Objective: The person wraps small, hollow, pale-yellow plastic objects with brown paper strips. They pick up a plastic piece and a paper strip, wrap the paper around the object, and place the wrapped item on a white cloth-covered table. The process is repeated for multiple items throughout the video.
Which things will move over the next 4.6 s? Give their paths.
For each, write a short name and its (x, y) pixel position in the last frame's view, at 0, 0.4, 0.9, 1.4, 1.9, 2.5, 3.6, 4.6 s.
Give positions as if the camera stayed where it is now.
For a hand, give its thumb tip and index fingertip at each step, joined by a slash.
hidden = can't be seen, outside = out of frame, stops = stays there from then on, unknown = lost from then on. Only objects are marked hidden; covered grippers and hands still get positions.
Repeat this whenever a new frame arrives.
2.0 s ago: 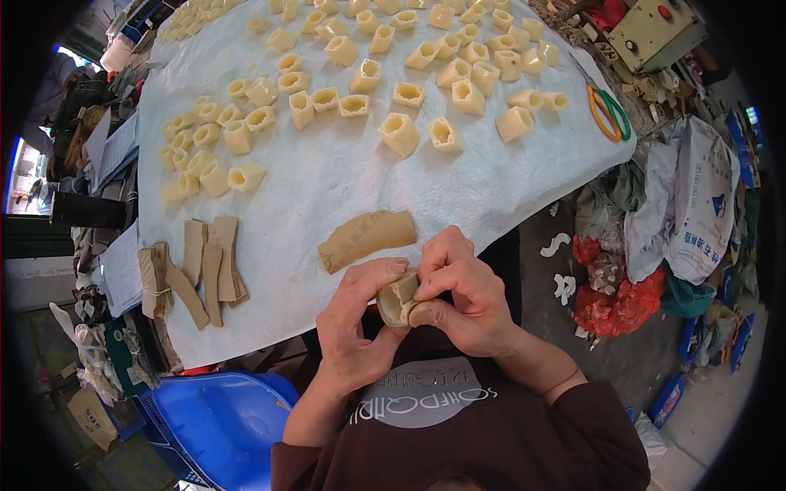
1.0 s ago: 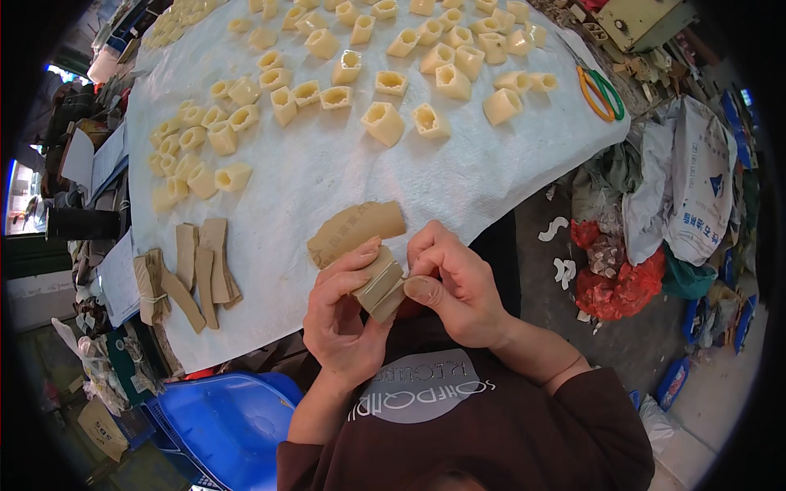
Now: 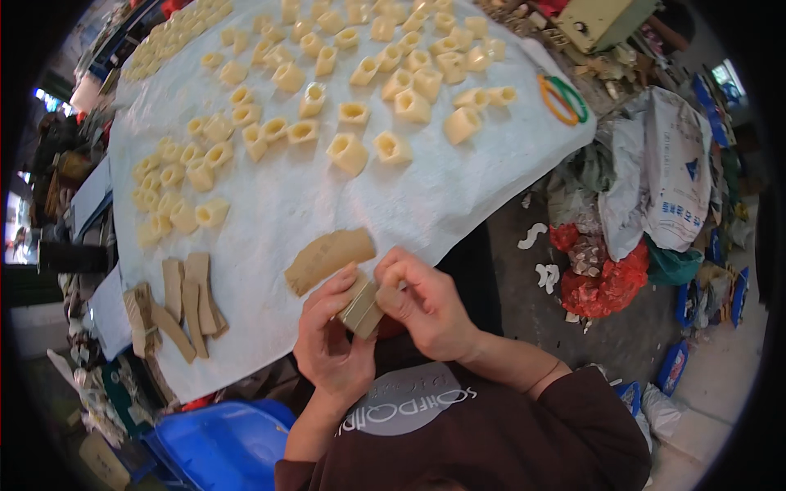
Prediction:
plastic piece wrapped in brown paper: (361, 307) (357, 313) (348, 298) (350, 296) (350, 293) (346, 291) (360, 299) (339, 297)
left hand: (379, 314)/(345, 297) (375, 321)/(334, 307) (376, 297)/(327, 299) (379, 292)/(333, 300) (372, 290)/(334, 297) (373, 290)/(329, 293) (387, 304)/(340, 302) (354, 318)/(315, 282)
right hand: (375, 298)/(386, 298) (372, 300)/(349, 266) (379, 262)/(346, 245) (371, 285)/(339, 263) (366, 282)/(339, 264) (356, 309)/(338, 259) (383, 278)/(364, 262) (382, 311)/(353, 257)

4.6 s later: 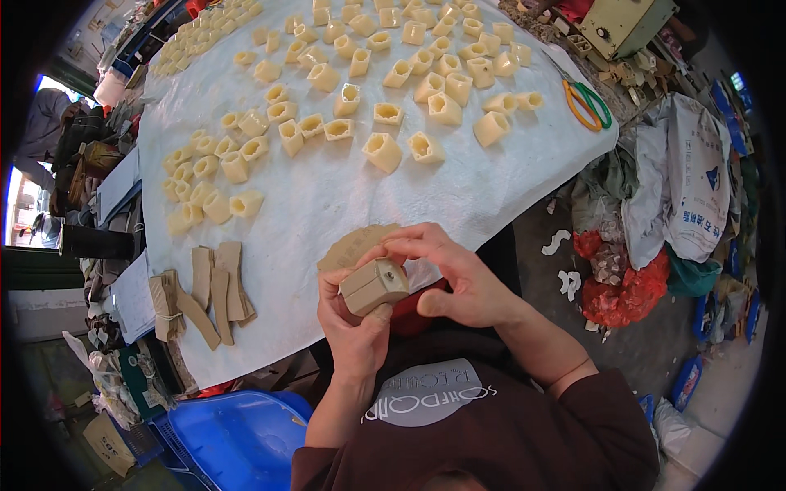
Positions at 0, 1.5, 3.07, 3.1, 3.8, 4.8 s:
plastic piece wrapped in brown paper: (375, 286) (390, 296) (395, 304) (393, 303) (384, 296) (386, 261)
left hand: (388, 307)/(351, 272) (386, 333)/(384, 253) (378, 287)/(398, 257) (379, 287)/(398, 256) (344, 279)/(383, 245) (374, 293)/(350, 236)
right hand: (417, 301)/(391, 248) (394, 316)/(366, 278) (399, 312)/(387, 277) (400, 310)/(387, 276) (393, 310)/(382, 284) (397, 287)/(389, 235)

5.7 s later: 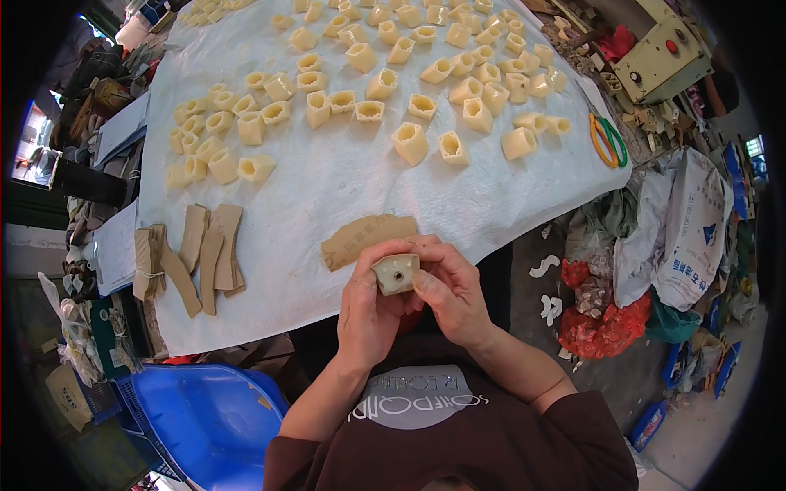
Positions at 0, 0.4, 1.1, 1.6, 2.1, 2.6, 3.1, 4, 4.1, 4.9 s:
plastic piece wrapped in brown paper: (395, 274) (393, 272) (389, 266) (422, 315) (424, 321) (423, 304) (417, 291) (378, 262) (370, 262) (255, 386)
left hand: (364, 270)/(399, 246) (372, 268)/(396, 246) (392, 281)/(394, 249) (409, 330)/(427, 291) (416, 325)/(437, 291) (416, 314)/(426, 277) (418, 306)/(422, 262) (330, 254)/(385, 240) (323, 257)/(376, 241) (260, 393)/(260, 391)
right hand: (415, 280)/(404, 259) (409, 282)/(399, 258) (412, 277)/(408, 251) (417, 276)/(410, 303) (422, 297)/(415, 307) (429, 284)/(403, 282) (434, 276)/(396, 270) (420, 250)/(378, 244) (420, 249)/(381, 240) (370, 248)/(358, 237)

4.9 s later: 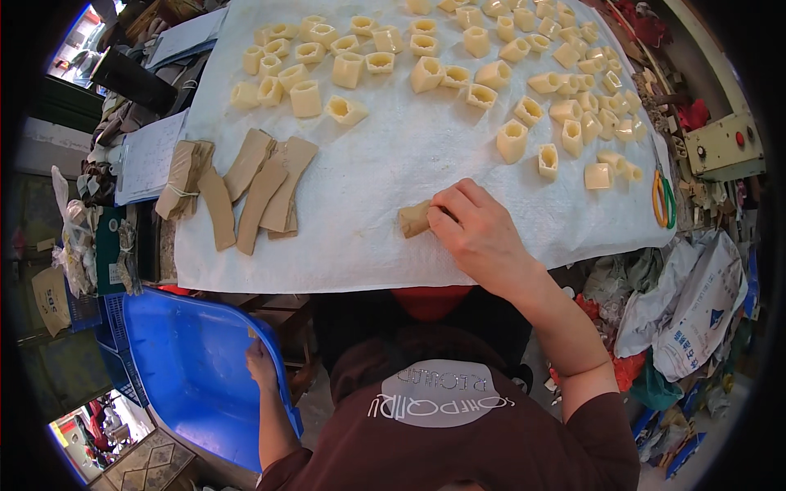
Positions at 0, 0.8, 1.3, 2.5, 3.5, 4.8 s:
curved brown paper strip: (424, 216) (497, 240) (462, 295) (460, 305) (462, 292) (496, 275)
hollow pale-yellow plastic piece: (346, 112) (350, 114) (439, 263) (445, 298) (457, 294) (448, 290)
left hand: (257, 344)/(256, 341) (338, 126)/(352, 98) (440, 268)/(444, 233) (440, 298)/(456, 279) (456, 294)/(464, 275) (465, 314)/(452, 267)
right hand: (444, 229)/(438, 215) (507, 244)/(510, 226) (481, 299)/(488, 286) (479, 310)/(482, 296) (477, 306)/(485, 286) (507, 290)/(504, 279)

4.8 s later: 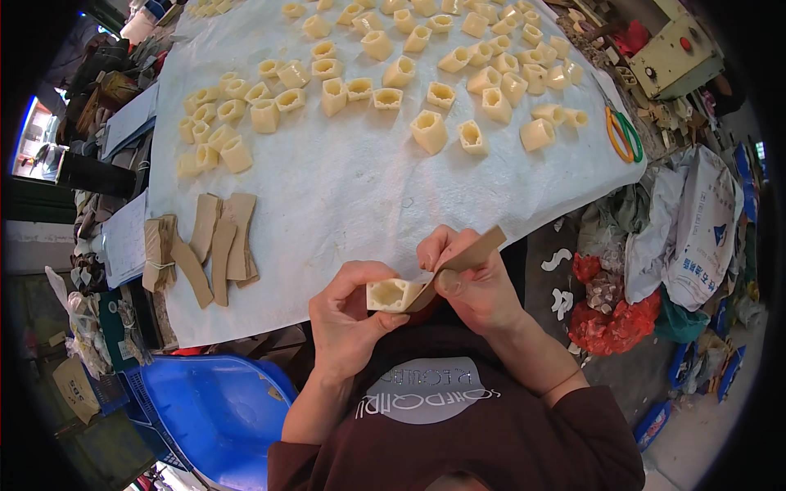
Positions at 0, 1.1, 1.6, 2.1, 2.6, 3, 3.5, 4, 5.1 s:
curved brown paper strip: (454, 265) (457, 271) (450, 259) (450, 280) (447, 271) (436, 265) (427, 273) stops
hollow pale-yellow plastic piece: (392, 296) (412, 287) (415, 275) (418, 294) (422, 274) (429, 274) (425, 278) stops
left hand: (412, 315)/(392, 274) (435, 316)/(393, 264) (433, 296)/(399, 248) (433, 318)/(414, 275) (450, 291)/(412, 240) (445, 294)/(419, 246) (443, 297)/(415, 243) (434, 294)/(424, 258) (431, 295)/(413, 257)
right hand: (442, 283)/(443, 271) (436, 293)/(444, 273) (434, 274)/(454, 260) (450, 283)/(455, 272) (450, 274)/(465, 262) (448, 283)/(463, 268) (439, 296)/(452, 278) (434, 305)/(449, 275) (448, 287)/(451, 279)

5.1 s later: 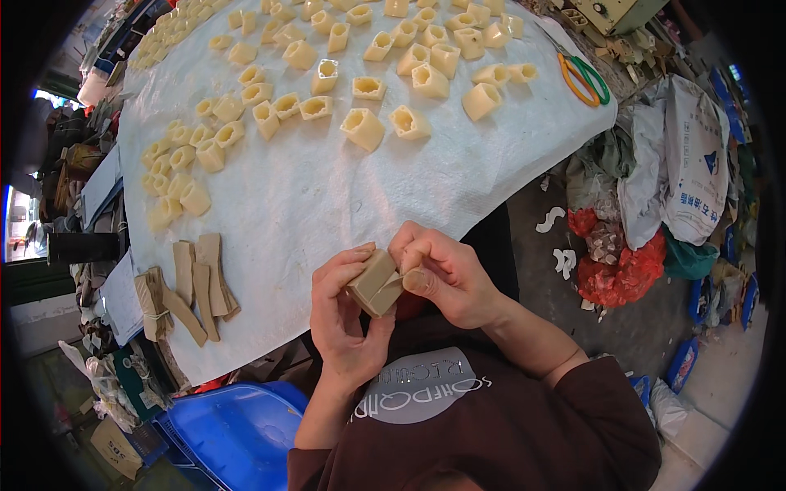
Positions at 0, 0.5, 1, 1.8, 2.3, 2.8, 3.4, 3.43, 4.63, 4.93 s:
left hand: (393, 297)/(359, 266) (399, 298)/(365, 261) (404, 305)/(363, 276) (406, 297)/(359, 269) (417, 315)/(363, 277) (398, 309)/(354, 259) (407, 293)/(377, 257) (411, 293)/(379, 257) (411, 276)/(361, 274) (405, 273)/(363, 274)
right hand: (399, 289)/(404, 280) (390, 306)/(404, 295) (391, 296)/(395, 267) (393, 287)/(403, 282) (411, 284)/(376, 243) (398, 285)/(386, 253) (400, 294)/(403, 293) (401, 294)/(405, 294) (399, 268)/(374, 252) (395, 268)/(373, 252)

